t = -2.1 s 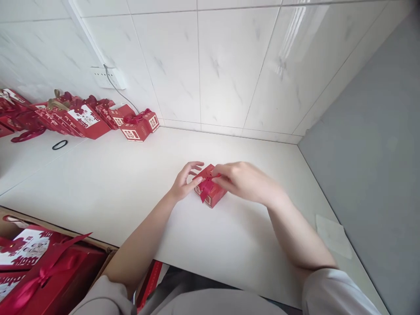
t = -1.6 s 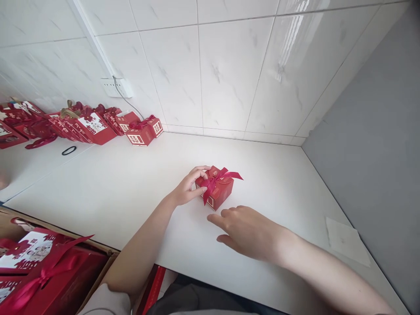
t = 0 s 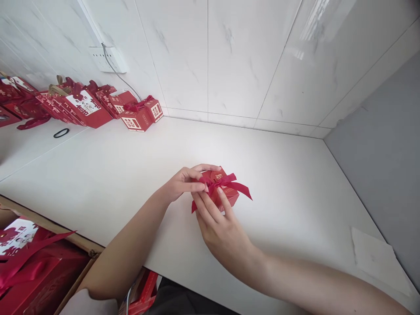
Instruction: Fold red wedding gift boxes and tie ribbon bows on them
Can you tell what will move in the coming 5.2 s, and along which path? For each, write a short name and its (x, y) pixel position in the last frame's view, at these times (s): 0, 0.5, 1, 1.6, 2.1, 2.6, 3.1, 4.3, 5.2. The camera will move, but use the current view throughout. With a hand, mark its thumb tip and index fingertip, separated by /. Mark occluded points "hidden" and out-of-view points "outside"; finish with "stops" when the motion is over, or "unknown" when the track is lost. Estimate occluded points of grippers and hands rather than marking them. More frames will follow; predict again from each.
small red gift box with ribbon bow: (217, 191) (204, 192) (206, 196) (206, 194) (206, 195) (207, 193) (208, 192) (210, 195) (213, 201)
left hand: (205, 186)/(204, 192) (203, 169)/(199, 182) (205, 171)/(209, 181) (200, 169)/(204, 182) (200, 167)/(207, 179) (202, 166)/(205, 179) (203, 169)/(205, 180) (212, 195)/(208, 192) (195, 184)/(194, 179)
right hand: (202, 225)/(195, 206) (209, 221)/(194, 230) (222, 247)/(220, 245) (222, 187)/(228, 208) (223, 174)/(227, 201) (233, 182)/(229, 190) (241, 189)/(233, 195) (237, 209)/(248, 222) (231, 196)/(238, 207)

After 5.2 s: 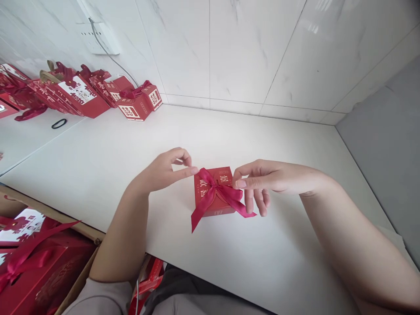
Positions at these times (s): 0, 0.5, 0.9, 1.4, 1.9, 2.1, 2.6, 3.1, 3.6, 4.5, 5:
left hand: (196, 175)/(194, 169) (197, 214)/(192, 228) (190, 209)/(177, 222) (188, 209)/(174, 222) (193, 207)/(189, 222) (195, 207)/(188, 221) (194, 208)/(185, 221) (192, 207)/(187, 219) (192, 210)/(186, 220) (192, 208)/(191, 222) (195, 208)/(191, 221)
right hand: (235, 187)/(241, 199) (231, 176)/(240, 189) (229, 179)/(239, 185) (229, 177)/(242, 184) (233, 171)/(237, 183) (232, 179)/(242, 186) (231, 183)/(239, 186) (231, 176)/(241, 184) (232, 182)/(239, 187) (229, 175)/(241, 184) (229, 181)/(239, 185)

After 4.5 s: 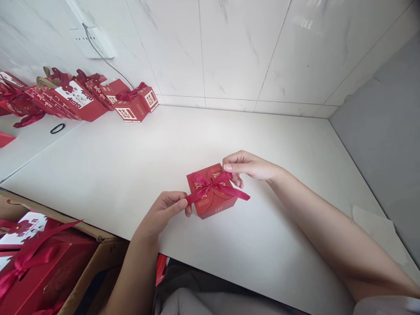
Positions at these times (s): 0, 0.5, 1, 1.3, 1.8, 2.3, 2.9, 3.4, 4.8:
left hand: (188, 202)/(189, 216) (192, 202)/(189, 215) (177, 173)/(183, 187) (202, 173)/(194, 182) (206, 157)/(201, 165) (206, 166)/(201, 178) (208, 167)/(196, 179) (209, 169)/(195, 179) (213, 179)/(200, 179)
right hand: (223, 169)/(235, 178) (223, 175)/(234, 178) (227, 151)/(232, 172) (223, 176)/(234, 178) (227, 172)/(225, 170) (232, 176)/(237, 181) (229, 174)/(239, 179) (231, 176)/(242, 180) (229, 172)/(238, 182)

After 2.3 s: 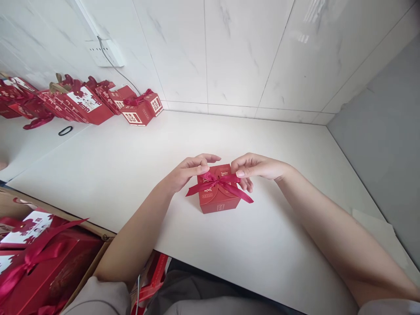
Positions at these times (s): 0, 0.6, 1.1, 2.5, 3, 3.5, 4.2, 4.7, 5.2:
left hand: (210, 167)/(205, 178) (212, 168)/(200, 179) (212, 169)/(200, 179) (216, 180)/(204, 179) (217, 170)/(207, 180) (204, 153)/(206, 167) (199, 172)/(203, 167) (206, 157)/(208, 178) (219, 178)/(207, 182)
right hand: (235, 176)/(239, 181) (232, 174)/(241, 179) (234, 176)/(244, 181) (232, 172)/(241, 182) (233, 173)/(239, 180) (234, 165)/(239, 175) (233, 163)/(240, 174) (232, 170)/(242, 181) (226, 161)/(236, 175)

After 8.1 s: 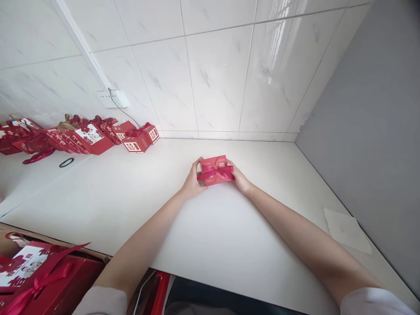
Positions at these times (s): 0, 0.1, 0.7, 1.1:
small red gift box with ribbon bow: (215, 171) (216, 170) (217, 162) (216, 161)
left hand: (212, 185)/(203, 159) (214, 181)/(204, 156) (215, 177)/(207, 155) (214, 170)/(209, 158)

